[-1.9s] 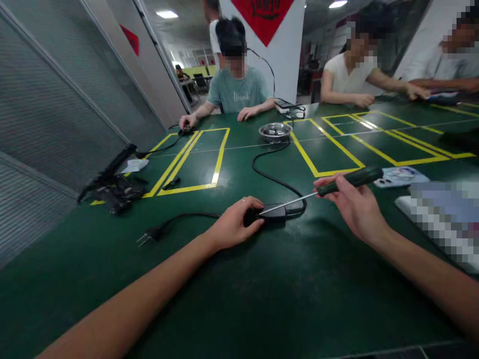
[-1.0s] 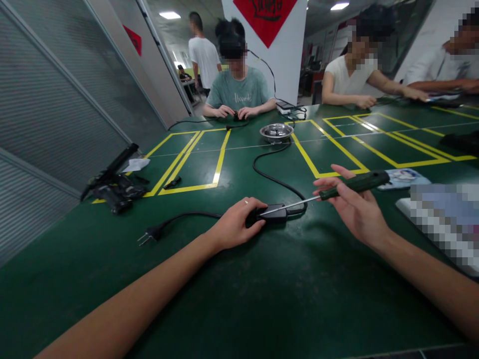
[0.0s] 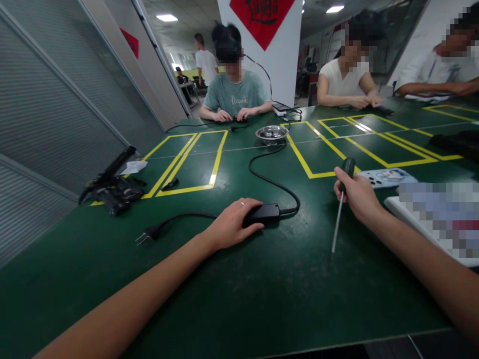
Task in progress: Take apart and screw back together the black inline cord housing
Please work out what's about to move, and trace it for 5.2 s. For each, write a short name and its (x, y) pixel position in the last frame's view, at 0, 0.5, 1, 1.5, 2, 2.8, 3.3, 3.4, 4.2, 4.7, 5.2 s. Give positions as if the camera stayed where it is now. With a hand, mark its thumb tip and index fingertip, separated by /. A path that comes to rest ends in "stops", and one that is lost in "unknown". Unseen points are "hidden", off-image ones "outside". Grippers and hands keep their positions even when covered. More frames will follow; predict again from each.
green-handled screwdriver: (343, 191) (338, 204) (338, 199) (336, 198) (337, 200) (339, 194) stops
black housing top cover: (262, 211) (258, 209) (202, 194) (185, 197) (181, 195) (198, 205) (246, 235) (249, 230) (312, 186) (329, 181) (313, 192)
black housing bottom shell: (265, 220) (261, 216) (205, 200) (188, 202) (182, 201) (174, 195) (174, 195) (174, 195) (190, 206) stops
black power cord with inline circuit board: (283, 212) (278, 208) (221, 190) (203, 194) (200, 192) (174, 189) (174, 189) (174, 189) (189, 201) (189, 202) (183, 193)
left hand: (262, 226)/(265, 206) (261, 222)/(265, 204) (206, 204)/(210, 188) (191, 204)/(192, 191) (188, 203)/(190, 190) (204, 210)/(210, 197) (244, 234)/(249, 219) (241, 230)/(247, 214) (181, 208)/(184, 200) (184, 208)/(185, 199) (179, 199)/(177, 191)
right hand: (338, 168)/(337, 184) (319, 189)/(325, 188) (322, 187)/(325, 185) (322, 187)/(326, 183) (322, 187)/(327, 178) (257, 259)/(253, 221) (252, 254)/(249, 229) (260, 242)/(257, 222) (319, 175)/(308, 177) (336, 167)/(328, 171) (309, 192)/(307, 184)

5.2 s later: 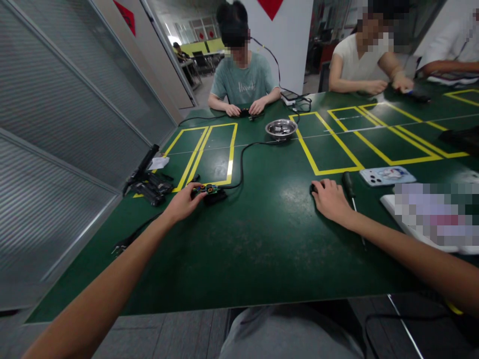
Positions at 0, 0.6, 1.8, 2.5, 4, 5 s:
black housing bottom shell: (215, 197) (215, 200) (279, 225) (282, 227) (279, 230) (278, 224)
black power cord with inline circuit board: (209, 188) (203, 177) (251, 200) (282, 219) (279, 222) (278, 215)
left hand: (206, 194)/(203, 187) (204, 183)/(198, 175) (249, 208)/(245, 197) (265, 230)/(270, 218) (261, 227)/(265, 225) (260, 222)/(262, 221)
right hand: (314, 191)/(313, 182) (221, 209)/(217, 205) (288, 235)/(279, 224) (307, 220)/(294, 213) (303, 227)/(292, 221) (294, 219)/(288, 218)

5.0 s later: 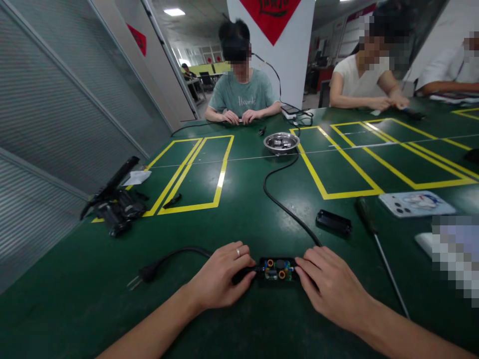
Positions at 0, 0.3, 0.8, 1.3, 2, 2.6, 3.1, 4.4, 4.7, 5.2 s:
green-handled screwdriver: (376, 239) (376, 239) (376, 239) (376, 239) (376, 239) (376, 239) (376, 239) (376, 239) (377, 231) (391, 207)
black housing top cover: (334, 223) (334, 223) (331, 223) (338, 225) (359, 214) (290, 251) (280, 263) stops
black power cord with inline circuit board: (278, 269) (278, 270) (278, 271) (277, 270) (278, 269) (276, 271) (259, 270) (303, 273) stops
left hand: (251, 272)/(255, 270) (251, 273)/(255, 270) (252, 274)/(254, 270) (251, 273)/(254, 270) (253, 271)/(256, 268) (256, 275)/(262, 267) (257, 275)/(262, 267) (298, 287)/(301, 268) stops
right hand: (300, 270)/(292, 265) (301, 268)/(293, 263) (329, 235)/(325, 220) (337, 232)/(331, 216) (373, 219)/(364, 200) (289, 274)/(282, 248) (283, 285)/(273, 255) (358, 210)/(369, 208) (370, 186)/(367, 198) (411, 183)/(396, 186)

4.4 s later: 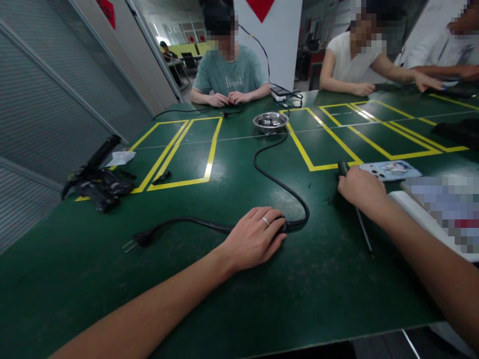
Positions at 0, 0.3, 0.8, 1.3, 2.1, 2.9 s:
green-handled screwdriver: (355, 201) (353, 186) (366, 167) (386, 156) (385, 159) (345, 176)
small dark screw: (310, 185) (310, 185) (310, 185) (310, 185) (307, 187) (282, 217)
right hand: (340, 177)/(350, 175) (348, 147)/(346, 159) (383, 141)/(371, 146) (374, 147)/(392, 132) (378, 149)/(395, 136) (353, 155)/(350, 160)

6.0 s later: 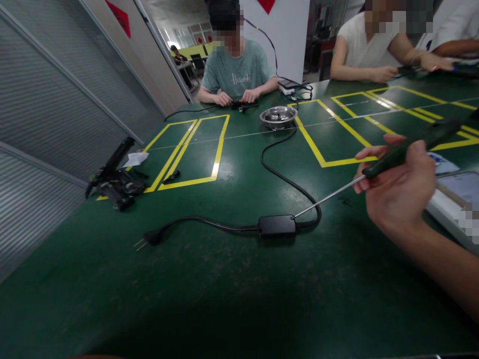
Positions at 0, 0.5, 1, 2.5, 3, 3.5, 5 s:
green-handled screwdriver: (376, 170) (373, 169) (375, 170) (371, 161) (414, 153) hidden (341, 178)
black housing bottom shell: (278, 235) (278, 235) (278, 235) (282, 234) (281, 235) (277, 234) (285, 227)
small dark screw: hidden hidden hidden hidden (344, 202) hidden (270, 220)
right hand: (418, 143)/(387, 139) (398, 139)/(381, 155) (393, 143)/(386, 151) (366, 153)/(370, 143) (404, 138)/(408, 123) unknown

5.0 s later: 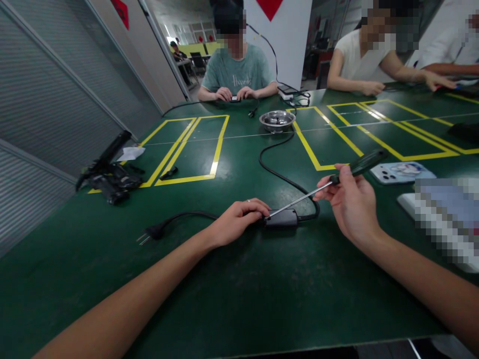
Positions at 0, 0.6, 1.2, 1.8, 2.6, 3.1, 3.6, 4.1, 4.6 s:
right hand: (345, 166)/(337, 166) (344, 167)/(335, 168) (341, 168)/(334, 168) (341, 173)/(337, 168) (335, 176)/(336, 179) (336, 175)/(335, 178) (347, 174)/(341, 166) (357, 171)/(352, 153) (355, 170)/(346, 156)

